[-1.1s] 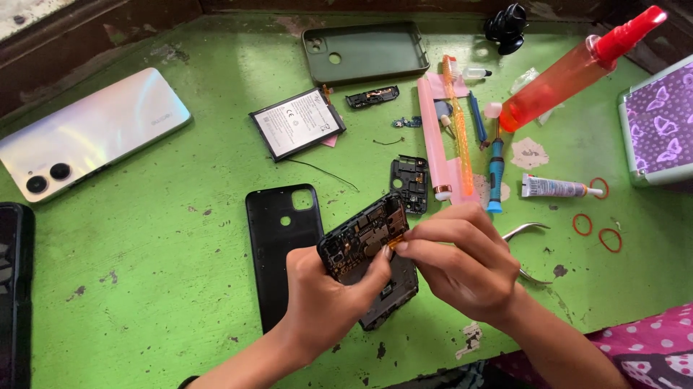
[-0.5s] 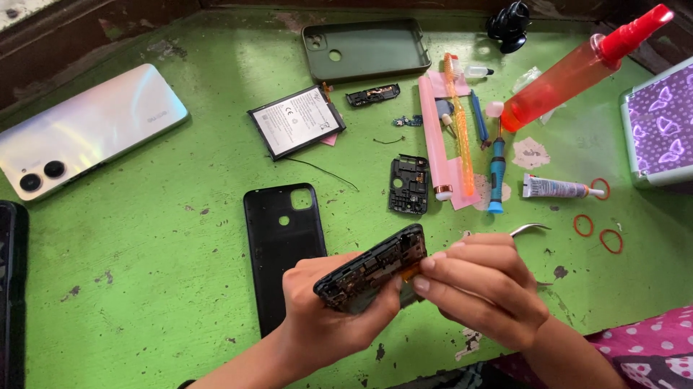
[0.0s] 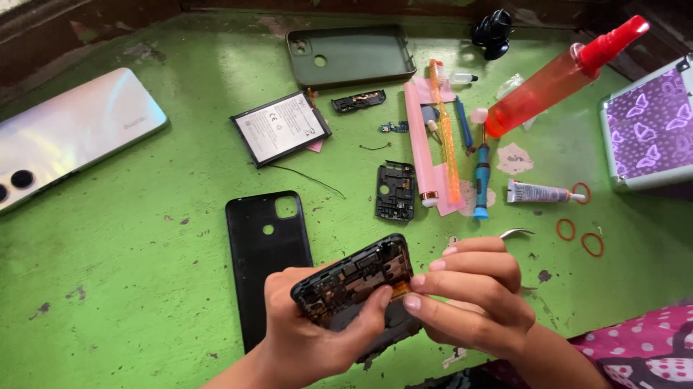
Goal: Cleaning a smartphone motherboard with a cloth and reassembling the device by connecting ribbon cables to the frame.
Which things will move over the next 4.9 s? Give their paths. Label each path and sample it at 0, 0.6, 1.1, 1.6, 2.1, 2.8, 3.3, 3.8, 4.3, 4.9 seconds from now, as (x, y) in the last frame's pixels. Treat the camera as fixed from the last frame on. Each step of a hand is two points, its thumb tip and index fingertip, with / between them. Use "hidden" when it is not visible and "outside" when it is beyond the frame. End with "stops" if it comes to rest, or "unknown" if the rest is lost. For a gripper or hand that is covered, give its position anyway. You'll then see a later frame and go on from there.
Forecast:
opened smartphone frame with motherboard and ribbon cable: (363, 294) (364, 303) (364, 288) (364, 276) stops
left hand: (388, 288)/(365, 308) (386, 293)/(372, 308) (355, 240)/(290, 181) (386, 271)/(386, 269) (388, 275)/(393, 276) (384, 275)/(387, 279) (389, 281)/(392, 283) (386, 277)/(390, 279) (390, 279)/(394, 280) (388, 281)/(393, 285)
right hand: (419, 304)/(409, 299) (438, 305)/(412, 324) (417, 266)/(427, 272) (403, 289)/(411, 277) (423, 323)/(412, 303) (408, 312)/(392, 300) (416, 322)/(397, 312) (425, 322)/(400, 299) (418, 324)/(404, 317) (412, 315)/(396, 323)

